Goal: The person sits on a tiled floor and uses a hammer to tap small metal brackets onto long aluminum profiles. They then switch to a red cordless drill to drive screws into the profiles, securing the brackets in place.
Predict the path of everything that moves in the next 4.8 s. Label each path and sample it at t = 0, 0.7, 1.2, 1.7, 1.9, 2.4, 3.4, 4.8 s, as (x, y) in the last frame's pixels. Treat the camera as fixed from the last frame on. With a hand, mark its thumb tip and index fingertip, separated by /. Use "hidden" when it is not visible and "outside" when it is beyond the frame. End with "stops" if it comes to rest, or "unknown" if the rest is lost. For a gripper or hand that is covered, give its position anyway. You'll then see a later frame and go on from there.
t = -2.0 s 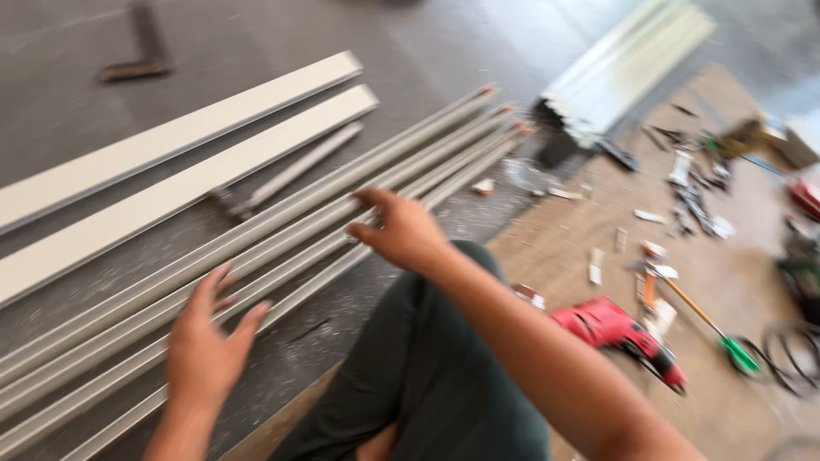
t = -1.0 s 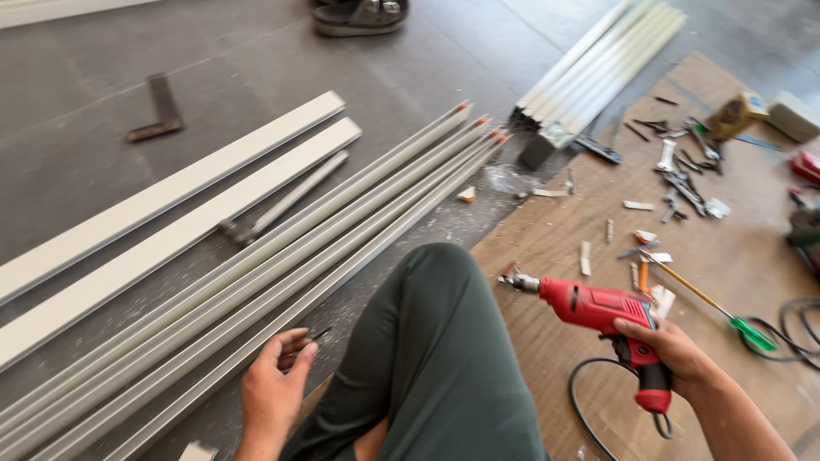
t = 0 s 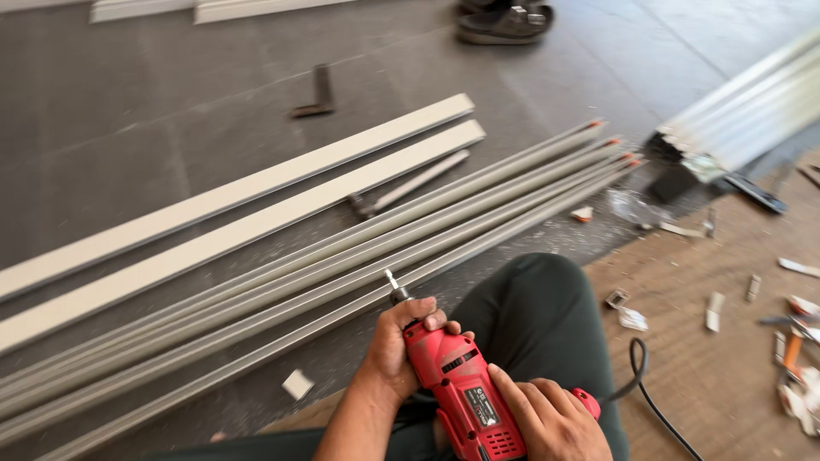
red corded power drill: (464, 391) (431, 417) (434, 421) (405, 359) (389, 352) (346, 359) (384, 444) (320, 402)
short silver driver bit: (391, 278) (359, 311) (522, 261) (631, 228) hidden hidden hidden hidden
thin twist drill bit: (711, 222) (711, 222) (711, 222) (711, 222) (711, 222) (686, 212) (239, 350) (142, 333)
left hand: (425, 297)/(421, 322) (398, 324)/(392, 342) (412, 326)/(418, 323) (410, 305)/(402, 319) (397, 312)/(391, 328) (372, 337)/(365, 349) (383, 354)/(381, 366) (297, 313)/(294, 331)
right hand: (512, 417)/(501, 363) (486, 434)/(462, 382) (370, 289)/(367, 302) (625, 231)/(626, 239) (675, 246)/(684, 238) (684, 238)/(711, 247) (338, 317)/(319, 274) (381, 437)/(358, 368)

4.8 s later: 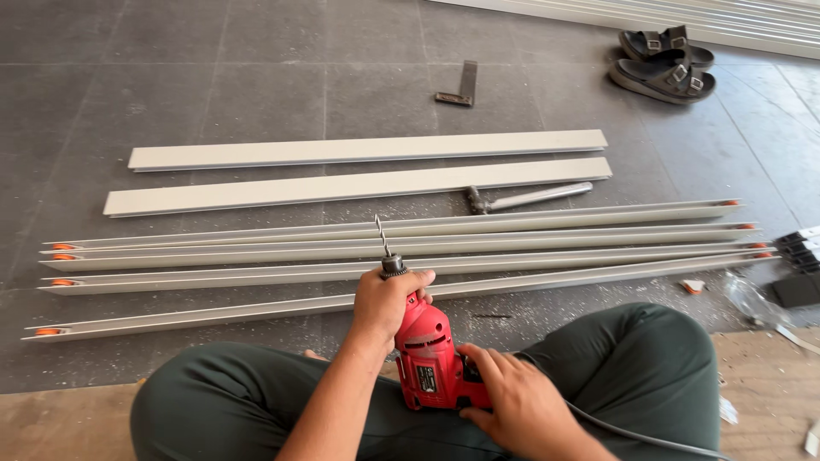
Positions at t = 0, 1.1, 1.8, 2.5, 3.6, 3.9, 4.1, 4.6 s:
right hand: (465, 415)/(461, 344) (463, 400)/(456, 347) (398, 253)/(398, 243) (383, 245)/(383, 252) (478, 417)/(470, 355) (477, 404)/(474, 346) (477, 401)/(474, 349) (481, 390)/(476, 351)

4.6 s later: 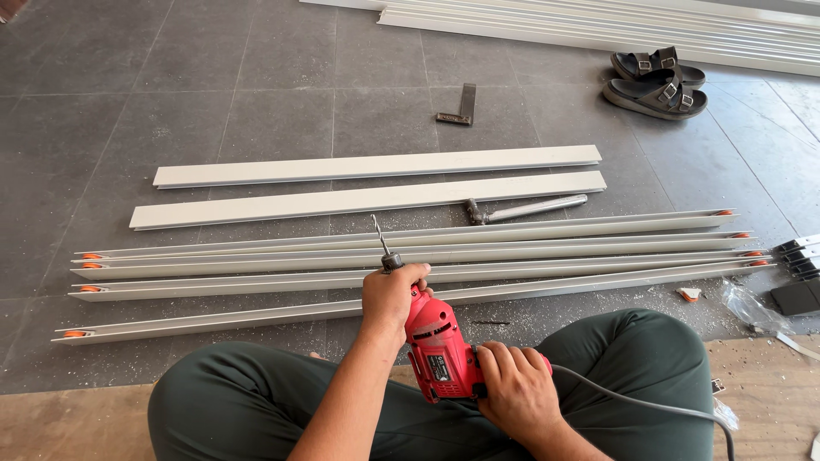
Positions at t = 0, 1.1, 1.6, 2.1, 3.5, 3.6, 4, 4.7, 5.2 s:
red corded power drill: (439, 350) (437, 353) (442, 369) stops
thin twist drill bit: (381, 234) (377, 246) (382, 262) (386, 256) (388, 259) (388, 260) (389, 261) (383, 255) (380, 253)
left hand: (424, 268)/(420, 279) (420, 274)/(417, 283) (426, 284)/(418, 298) (387, 256)/(405, 276) (424, 275)/(415, 286) (423, 275)/(415, 286) (419, 267)/(415, 281) (374, 250)/(398, 263) (367, 249)/(388, 265)
right hand: (485, 387)/(480, 347) (485, 383)/(480, 352) (490, 421)/(469, 344) (487, 421)/(472, 340) (480, 420)/(480, 368) (479, 419)/(475, 359) (481, 418)/(474, 352) (483, 411)/(465, 347) (484, 411)/(473, 357)

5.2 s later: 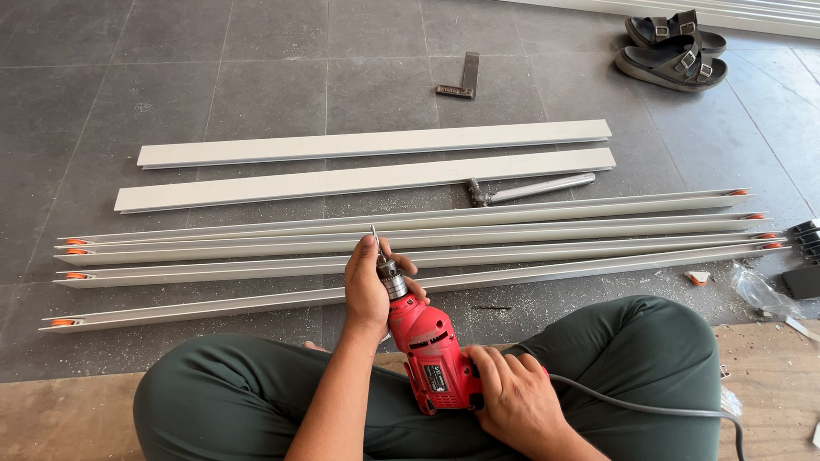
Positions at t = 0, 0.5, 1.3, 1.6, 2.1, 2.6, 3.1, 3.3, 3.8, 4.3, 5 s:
left hand: (363, 237)/(385, 253) (367, 237)/(387, 252) (369, 232)/(390, 250) (366, 240)/(390, 248) (427, 276)/(422, 296) (427, 280)/(417, 297) (427, 281)/(419, 297) (427, 281)/(418, 297) (428, 280)/(418, 294) (401, 259)/(405, 269) (375, 234)/(396, 267)
right hand: (483, 400)/(473, 347) (481, 405)/(478, 361) (478, 407)/(480, 366) (480, 407)/(479, 364) (480, 414)/(477, 362) (481, 408)/(478, 365) (479, 409)/(480, 368) (480, 408)/(480, 368) (479, 406)/(478, 360) (482, 411)/(471, 341) (480, 413)/(474, 353)

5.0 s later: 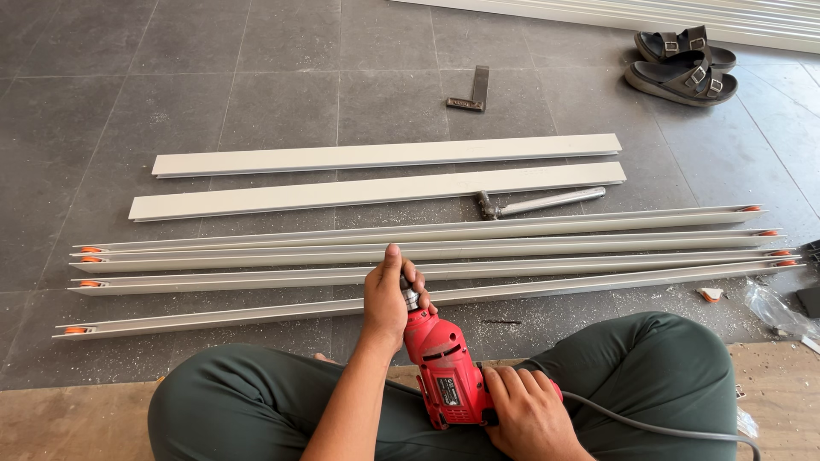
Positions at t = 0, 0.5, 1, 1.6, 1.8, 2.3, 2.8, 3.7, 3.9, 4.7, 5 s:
thin twist drill bit: hidden hidden (392, 253) (393, 259) (395, 261) (389, 245) (388, 244) (386, 245) (385, 245) (385, 271) (390, 272)
left hand: (388, 246)/(409, 278) (388, 248)/(408, 280) (377, 246)/(401, 279) (433, 274)/(421, 286) (434, 275)/(422, 285) (384, 247)/(407, 261) (383, 245)/(407, 262) (384, 246)/(403, 266) (386, 247)/(405, 265) (435, 297)/(417, 280) (387, 287)/(420, 297)
right hand: (492, 428)/(486, 367) (491, 428)/(486, 368) (494, 422)/(485, 360) (491, 425)/(486, 365) (490, 422)/(484, 359) (486, 428)/(476, 348) (487, 423)/(479, 361) (490, 421)/(486, 375) stops

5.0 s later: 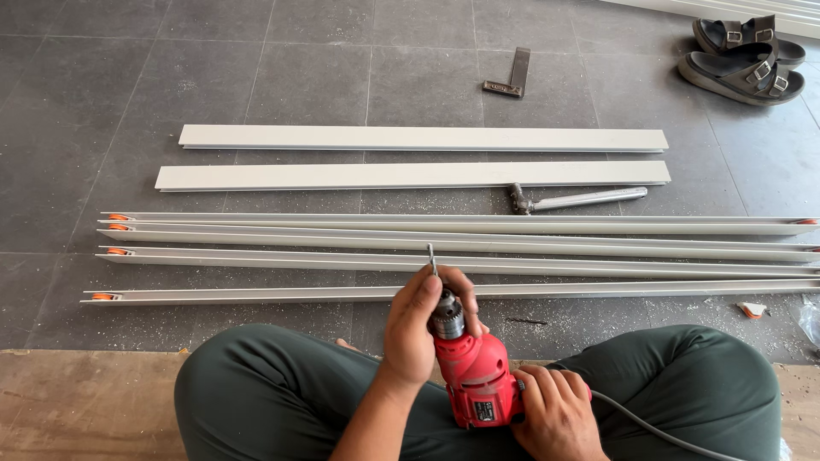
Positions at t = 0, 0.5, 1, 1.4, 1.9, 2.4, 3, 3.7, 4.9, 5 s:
red corded power drill: (478, 379) (472, 379) (473, 379) (468, 379) (469, 377) (469, 375) (470, 375) (468, 373) (466, 367) (464, 366)
thin twist drill bit: (433, 261) (435, 246) (430, 244) (430, 239) (407, 236) (418, 233) (417, 241) stops
left hand: (429, 277)/(462, 290) (434, 259)/(453, 275) (426, 256)/(444, 261) (420, 244)/(440, 254) (404, 241)/(424, 251) (417, 246)/(436, 255) (420, 251)/(437, 265) (464, 282)/(453, 303) (461, 284)/(454, 293) (457, 282)/(450, 293)
right hand: (524, 413)/(518, 370) (514, 424)/(511, 372) (518, 428)/(512, 377) (511, 429)/(507, 377) (515, 428)/(507, 376) (513, 428)/(506, 371) (513, 426)/(510, 378) (512, 422)/(512, 380) stops

